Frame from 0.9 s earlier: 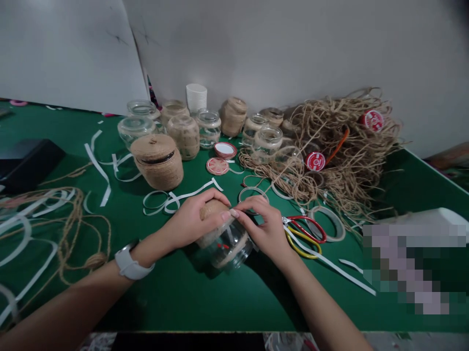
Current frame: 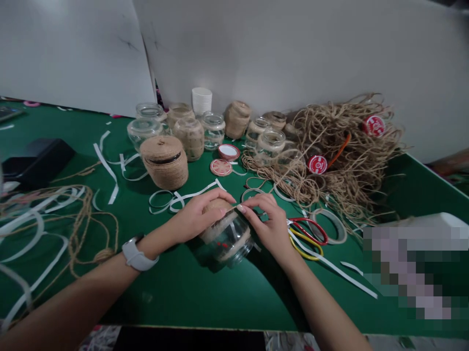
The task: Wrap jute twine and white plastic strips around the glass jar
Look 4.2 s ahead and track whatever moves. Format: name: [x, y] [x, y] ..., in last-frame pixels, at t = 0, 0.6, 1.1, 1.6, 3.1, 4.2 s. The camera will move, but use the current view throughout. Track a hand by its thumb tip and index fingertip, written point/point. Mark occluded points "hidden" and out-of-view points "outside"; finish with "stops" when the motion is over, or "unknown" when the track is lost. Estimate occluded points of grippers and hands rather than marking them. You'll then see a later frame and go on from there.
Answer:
left hand: [226, 209]/[234, 204] [228, 211]/[235, 205] [228, 216]/[235, 206] [232, 219]/[235, 206] [231, 214]/[233, 204] [229, 215]/[230, 210]
right hand: [241, 207]/[240, 211] [236, 210]/[235, 216] [238, 212]/[238, 215] [238, 213]/[240, 217] [240, 215]/[245, 222] [243, 209]/[244, 213]

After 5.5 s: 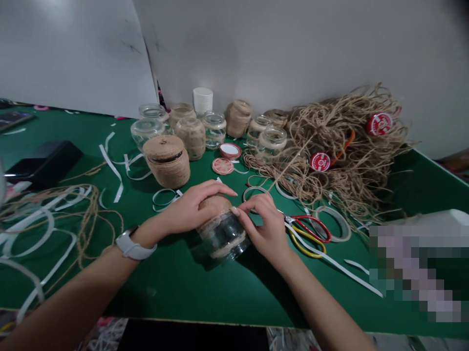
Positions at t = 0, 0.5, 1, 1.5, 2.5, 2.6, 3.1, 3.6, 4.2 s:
left hand: [225, 203]/[237, 198] [233, 203]/[234, 206] [229, 216]/[231, 207] [229, 217]/[232, 203] [234, 210]/[233, 202] [231, 210]/[230, 202] [228, 211]/[230, 204] [233, 206]/[233, 208] [234, 211]/[235, 202]

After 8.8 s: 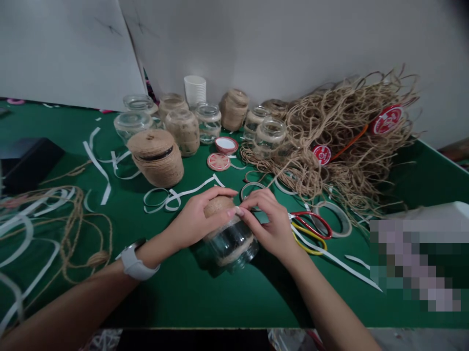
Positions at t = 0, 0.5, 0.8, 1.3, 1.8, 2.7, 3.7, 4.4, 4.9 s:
jute twine strand: [238, 208] [239, 207] [237, 207] [237, 208] [237, 208] [240, 207] [238, 208] [239, 208] [273, 176]
left hand: [235, 211]/[237, 198] [232, 215]/[231, 206] [235, 212]/[231, 206] [234, 210]/[233, 208] [227, 215]/[234, 207] [232, 214]/[233, 203] [232, 214]/[232, 204] [228, 214]/[233, 203] [222, 216]/[232, 207]
right hand: [239, 208]/[240, 214] [241, 208]/[244, 213] [239, 208]/[241, 214] [237, 209]/[236, 212] [238, 209]/[238, 212] [241, 207]/[241, 211] [239, 210]/[238, 213] [239, 209]/[236, 211] [308, 173]/[307, 167]

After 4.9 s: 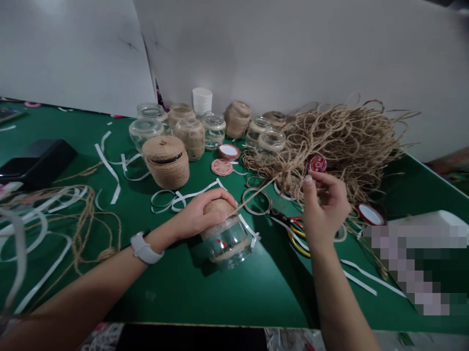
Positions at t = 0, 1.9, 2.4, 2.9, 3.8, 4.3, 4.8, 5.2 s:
jute twine strand: [274, 181] [298, 173] [295, 193] [297, 193] [300, 192] [315, 189] [332, 184] [337, 188]
right hand: [306, 179]/[305, 174] [341, 156]/[329, 142] [321, 159]/[320, 148] unknown

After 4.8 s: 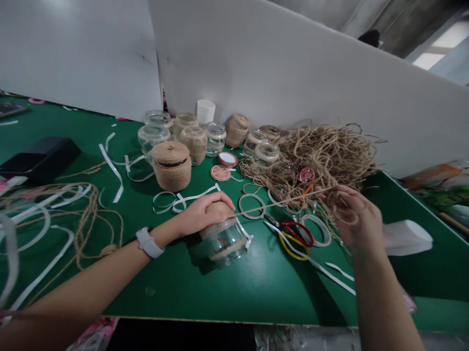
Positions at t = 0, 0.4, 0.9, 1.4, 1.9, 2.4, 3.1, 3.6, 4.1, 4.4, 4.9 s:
jute twine strand: [319, 193] [323, 197] [329, 200] [336, 203] [356, 184] [301, 194] [237, 214] [236, 212] stops
right hand: [335, 193]/[337, 189] [330, 201]/[338, 196] unknown

